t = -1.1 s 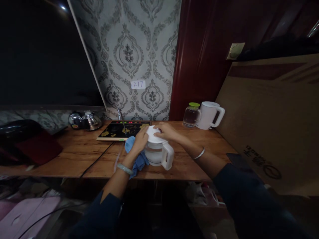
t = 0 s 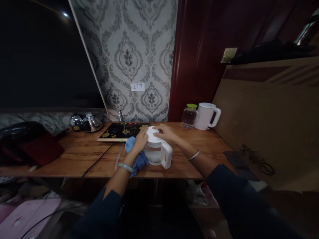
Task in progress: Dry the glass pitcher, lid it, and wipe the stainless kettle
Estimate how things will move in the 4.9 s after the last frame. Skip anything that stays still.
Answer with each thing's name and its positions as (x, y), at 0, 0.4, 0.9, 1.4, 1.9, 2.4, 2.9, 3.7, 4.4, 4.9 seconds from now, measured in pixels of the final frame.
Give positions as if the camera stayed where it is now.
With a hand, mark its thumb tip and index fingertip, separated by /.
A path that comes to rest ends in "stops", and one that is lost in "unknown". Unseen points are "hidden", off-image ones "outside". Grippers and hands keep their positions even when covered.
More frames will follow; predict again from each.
left hand: (146, 134)/(150, 128) (146, 134)/(148, 128) (150, 130)/(151, 128) (151, 128)/(151, 126) (157, 144)/(150, 130) (161, 133)/(157, 132) (160, 133)/(157, 132) (160, 133)/(157, 132) (152, 134)/(147, 124) (154, 152)/(147, 142)
right hand: (154, 132)/(152, 128) (162, 128)/(157, 128) (160, 128)/(159, 131) (160, 125)/(159, 129) (170, 151)/(166, 152) (163, 147)/(169, 135) (160, 144)/(165, 131) (161, 144)/(164, 132) (160, 148)/(164, 146) (162, 144)/(162, 145)

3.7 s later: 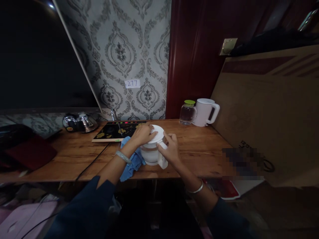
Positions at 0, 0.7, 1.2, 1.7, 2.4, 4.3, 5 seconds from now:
white round pitcher lid: (154, 133) (151, 132) (152, 132) (180, 125) (212, 114) hidden hidden
glass pitcher with white handle: (153, 151) (151, 149) (152, 148) (179, 140) (208, 127) hidden hidden
left hand: (156, 132)/(153, 131) (147, 134)/(142, 123) (151, 152)/(143, 142) (169, 149)/(164, 137) (160, 161)/(161, 155) (150, 170)/(154, 166) (85, 143)/(81, 140)
right hand: (157, 144)/(161, 131) (156, 148)/(160, 146) (158, 144)/(158, 145) (185, 136)/(185, 136) (214, 123)/(214, 125) (170, 162)/(170, 160) (135, 166)/(132, 162)

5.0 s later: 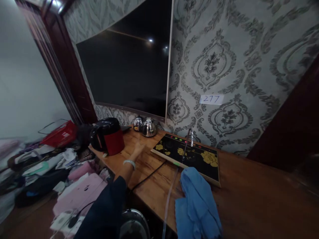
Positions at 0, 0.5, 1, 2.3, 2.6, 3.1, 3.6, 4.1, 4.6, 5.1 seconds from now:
stainless kettle with black handle: (149, 128) (150, 128) (141, 140) (156, 216) (156, 214) (131, 210) (167, 230) outside outside (219, 222)
blue cloth: (198, 206) (198, 206) (198, 206) (223, 214) (255, 231) (196, 200) outside stops
left hand: (146, 145)/(144, 140) (147, 131)/(145, 130) (138, 134)/(135, 140) (134, 199)/(122, 219) (134, 198)/(122, 219) (105, 200)/(95, 217) (141, 210)/(129, 230) (209, 223)/(197, 238) (215, 222)/outside (201, 212)/(197, 230)

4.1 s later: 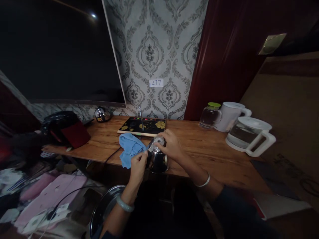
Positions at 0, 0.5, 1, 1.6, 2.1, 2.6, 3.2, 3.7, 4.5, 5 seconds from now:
stainless kettle with black handle: (158, 156) (161, 156) (156, 150) (154, 144) (150, 144) (148, 144) stops
blue cloth: (131, 149) (131, 149) (131, 149) (131, 149) (127, 147) (128, 142) (105, 142) stops
left hand: (148, 151)/(145, 162) (152, 150)/(151, 161) (146, 150)/(147, 161) (156, 157)/(158, 151) (139, 157)/(138, 147) (128, 150)/(130, 144) (122, 132)/(123, 125) (132, 121)/(134, 119) (135, 121)/(138, 121) unknown
right hand: (154, 143)/(156, 140) (156, 145)/(151, 135) (167, 147)/(165, 141) (161, 156)/(162, 146) (162, 146)/(160, 142) (160, 144)/(158, 141) stops

